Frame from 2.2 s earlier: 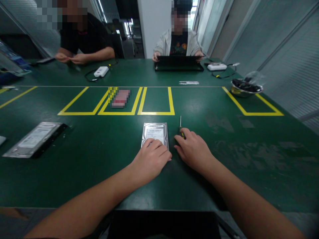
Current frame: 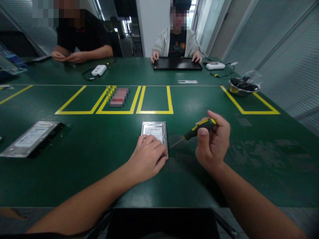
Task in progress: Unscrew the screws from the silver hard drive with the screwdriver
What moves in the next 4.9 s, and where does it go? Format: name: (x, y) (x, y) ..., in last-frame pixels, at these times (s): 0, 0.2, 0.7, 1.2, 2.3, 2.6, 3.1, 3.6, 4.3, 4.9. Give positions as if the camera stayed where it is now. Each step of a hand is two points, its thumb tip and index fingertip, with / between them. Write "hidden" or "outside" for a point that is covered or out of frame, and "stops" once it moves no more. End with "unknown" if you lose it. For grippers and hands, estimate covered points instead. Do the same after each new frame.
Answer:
black and yellow screwdriver: (195, 131) (193, 135) (187, 137) (184, 140) (175, 141) (175, 139) (176, 142) (176, 144) stops
right hand: (202, 130)/(208, 112) (198, 134)/(203, 116) (189, 138)/(194, 121) (188, 143)/(186, 126) (174, 147)/(171, 142) (179, 142)/(175, 138) (179, 144)/(177, 147) (183, 145)/(175, 150) (180, 146)/(175, 146) (187, 144)/(174, 148)

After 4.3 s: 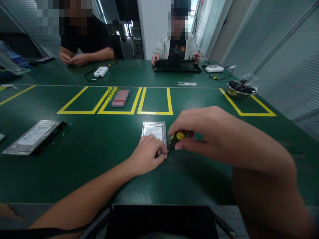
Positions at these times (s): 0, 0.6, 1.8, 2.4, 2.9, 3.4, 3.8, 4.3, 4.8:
right hand: (178, 142)/(173, 143) (184, 141)/(172, 145) (180, 139)/(174, 145) (176, 140)/(172, 145) (180, 136)/(172, 142) (178, 136)/(172, 142) (179, 135)/(172, 139) (177, 137)/(169, 138) (179, 136)/(168, 138)

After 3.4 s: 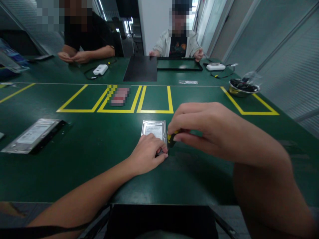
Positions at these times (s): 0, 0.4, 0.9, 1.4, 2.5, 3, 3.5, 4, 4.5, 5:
right hand: (180, 135)/(173, 141) (180, 134)/(172, 138) (178, 135)/(170, 136) (180, 135)/(169, 137) (179, 136)/(177, 139) (183, 138)/(175, 142) (184, 138)/(175, 140) (185, 138)/(175, 142) (181, 138)/(175, 142) (182, 137)/(175, 139)

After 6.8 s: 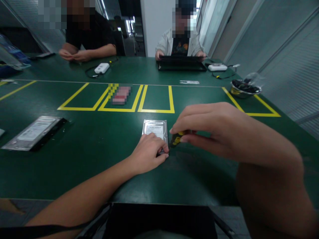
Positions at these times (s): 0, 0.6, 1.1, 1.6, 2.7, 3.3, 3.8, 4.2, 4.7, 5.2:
right hand: (185, 137)/(177, 142) (185, 138)/(179, 140) (184, 141)/(178, 142) (184, 132)/(175, 132) (184, 134)/(176, 139) (184, 135)/(174, 138) (185, 135)/(176, 140) (182, 134)/(171, 135) (183, 135)/(172, 138) (183, 134)/(173, 137)

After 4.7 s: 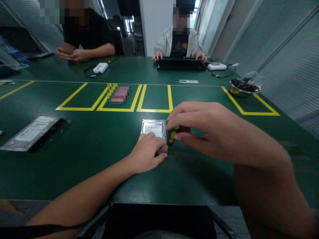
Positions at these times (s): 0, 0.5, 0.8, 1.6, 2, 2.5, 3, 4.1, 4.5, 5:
right hand: (181, 134)/(170, 137) (180, 133)/(170, 136) (182, 133)/(169, 138) (182, 131)/(167, 137) (180, 131)/(166, 135) (177, 132)/(172, 136) (173, 134)/(175, 137) (180, 133)/(174, 137) (177, 130)/(177, 130) (181, 135)/(177, 138)

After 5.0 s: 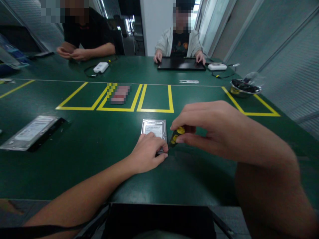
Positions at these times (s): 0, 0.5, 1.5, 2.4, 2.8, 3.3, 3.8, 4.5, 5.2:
right hand: (182, 135)/(178, 138) (185, 134)/(174, 141) (175, 136)/(181, 134) (170, 137)/(182, 137) (178, 137)/(176, 137) (176, 142)/(172, 145) (178, 137)/(168, 140) (177, 142)/(165, 147) (173, 142)/(163, 146)

